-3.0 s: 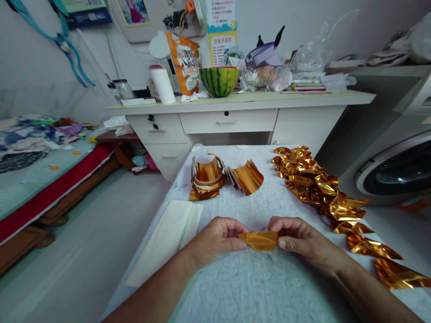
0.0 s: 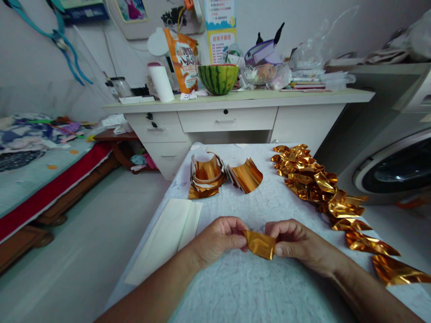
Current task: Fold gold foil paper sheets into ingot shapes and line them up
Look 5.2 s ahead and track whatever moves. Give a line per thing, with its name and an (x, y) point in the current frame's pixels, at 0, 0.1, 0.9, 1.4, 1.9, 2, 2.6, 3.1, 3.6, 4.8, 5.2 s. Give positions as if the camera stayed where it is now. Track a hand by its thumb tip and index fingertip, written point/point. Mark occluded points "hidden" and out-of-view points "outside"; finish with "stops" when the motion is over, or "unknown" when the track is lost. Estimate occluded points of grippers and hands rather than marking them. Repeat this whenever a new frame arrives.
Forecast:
gold foil paper ingot: (260, 244) (259, 242) (260, 241) (258, 227) (256, 227) (256, 226) (255, 227) (252, 226) (254, 224) (253, 221) (264, 216)
left hand: (249, 243)/(247, 236) (249, 240)/(246, 235) (253, 243)/(248, 237) (245, 235)/(250, 241) (248, 234)/(248, 222) (244, 230)/(246, 223) (243, 226)/(247, 231) (240, 222)/(244, 225) (243, 223)/(247, 227) (243, 216)/(245, 219) (240, 214)/(243, 213)
right hand: (275, 251)/(273, 251) (274, 251)/(272, 249) (271, 241)/(276, 247) (270, 219)/(267, 222) (266, 224)/(268, 229) (266, 224)/(267, 229) (265, 226)/(265, 232) (261, 229)/(261, 233) (264, 226)/(265, 228) (266, 221)/(267, 227) (279, 214)/(275, 216)

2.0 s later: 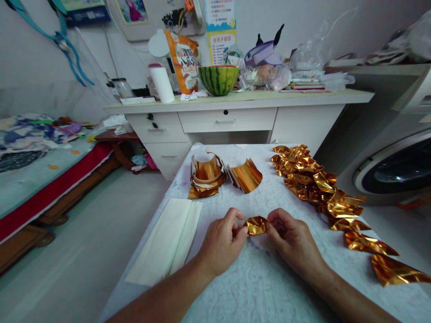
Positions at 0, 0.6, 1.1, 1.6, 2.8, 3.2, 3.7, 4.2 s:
gold foil paper ingot: (255, 226) (254, 227) (251, 226) (254, 224) (253, 221) (263, 216) (323, 182) (327, 180)
left hand: (243, 229)/(245, 223) (242, 226)/(246, 231) (239, 222)/(243, 225) (243, 222)/(246, 227) (242, 216)/(245, 218) (240, 214)/(243, 213) (244, 219)/(245, 215) (245, 223)/(247, 219)
right hand: (265, 224)/(267, 228) (264, 226)/(264, 231) (260, 229)/(260, 232) (264, 226)/(264, 227) (265, 221)/(266, 227) (278, 214)/(274, 216) (333, 189)/(332, 185) (341, 185)/(340, 180)

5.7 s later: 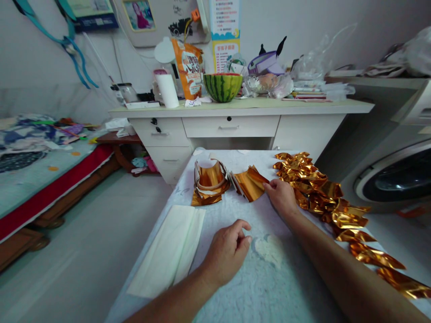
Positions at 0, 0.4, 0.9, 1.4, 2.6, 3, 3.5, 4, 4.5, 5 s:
gold foil paper sheet: (251, 183) (255, 184) (266, 216) (269, 229) (271, 234) (262, 242) (260, 244) (260, 242) (257, 239) (256, 238)
left hand: (248, 239)/(253, 234) (248, 239)/(253, 234) (246, 236)/(250, 231) (246, 227)/(248, 236) (229, 221)/(237, 218) (228, 231)/(243, 227) (245, 228)/(251, 235) (244, 237)/(244, 241) (238, 233)/(241, 236) (237, 232)/(240, 236)
right hand: (265, 183)/(266, 191) (269, 186)/(269, 194) (280, 207)/(278, 212) (280, 211)/(277, 214) (300, 226)/(289, 224) (287, 241)/(276, 243) (278, 242)/(275, 251) (270, 230)/(271, 236) (272, 232)/(273, 237) (272, 238)/(266, 239)

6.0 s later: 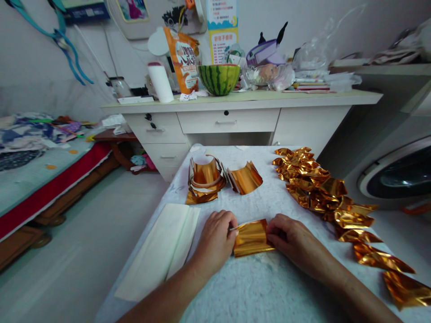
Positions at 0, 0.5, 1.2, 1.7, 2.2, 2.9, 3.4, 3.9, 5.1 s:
gold foil paper sheet: (252, 238) (258, 239) (260, 238) (260, 239) (260, 238) (261, 239) (258, 242) (256, 242) (253, 243)
left hand: (232, 231)/(236, 230) (237, 229)/(243, 226) (239, 229)/(243, 232) (239, 229)/(243, 233) (239, 229)/(243, 234) (240, 228)/(242, 236) (237, 232)/(240, 236) (238, 232)/(245, 231) (250, 269)/(248, 242)
right hand: (269, 235)/(269, 238) (269, 225)/(274, 231) (272, 222)/(275, 231) (272, 221)/(275, 230) (272, 221)/(276, 231) (272, 221)/(274, 231) (269, 223)/(271, 233) (268, 224)/(270, 227) (248, 255)/(259, 238)

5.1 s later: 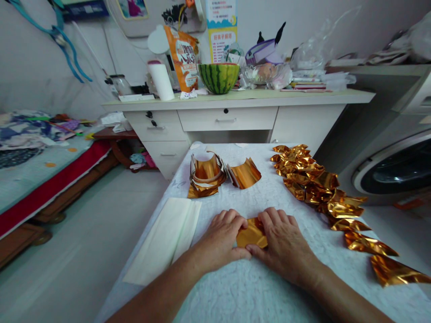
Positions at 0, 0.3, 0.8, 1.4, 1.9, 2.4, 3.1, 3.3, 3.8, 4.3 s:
left hand: (249, 256)/(248, 232) (249, 261)/(248, 232) (249, 260)/(249, 232) (252, 266)/(250, 248) (250, 255)/(252, 250) (247, 242)/(251, 247) (245, 237)/(243, 244) (244, 236)/(241, 243) stops
right hand: (247, 244)/(258, 229) (259, 245)/(261, 227) (283, 238)/(272, 214) (274, 248)/(269, 245) (270, 242)/(263, 246) (270, 235)/(270, 241) (269, 229)/(271, 235) stops

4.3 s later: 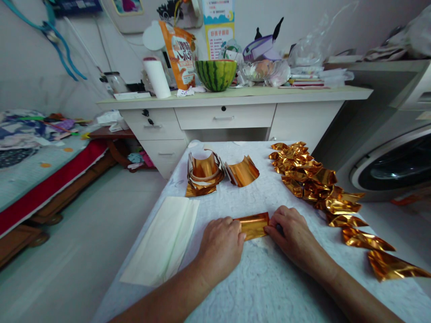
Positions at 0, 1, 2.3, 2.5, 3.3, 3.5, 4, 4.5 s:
left hand: (241, 234)/(238, 238) (249, 243)/(250, 243) (240, 239)/(239, 238) (240, 238)/(239, 238) (240, 238)/(239, 237) (239, 238)/(238, 233) (238, 238)/(240, 224) (238, 221)/(236, 221)
right hand: (267, 225)/(271, 232) (270, 226)/(269, 227) (261, 231)/(266, 229) (267, 228)/(271, 226) (271, 225)/(269, 215) (271, 226)/(270, 223) (273, 224)/(273, 228) (275, 220)/(276, 224)

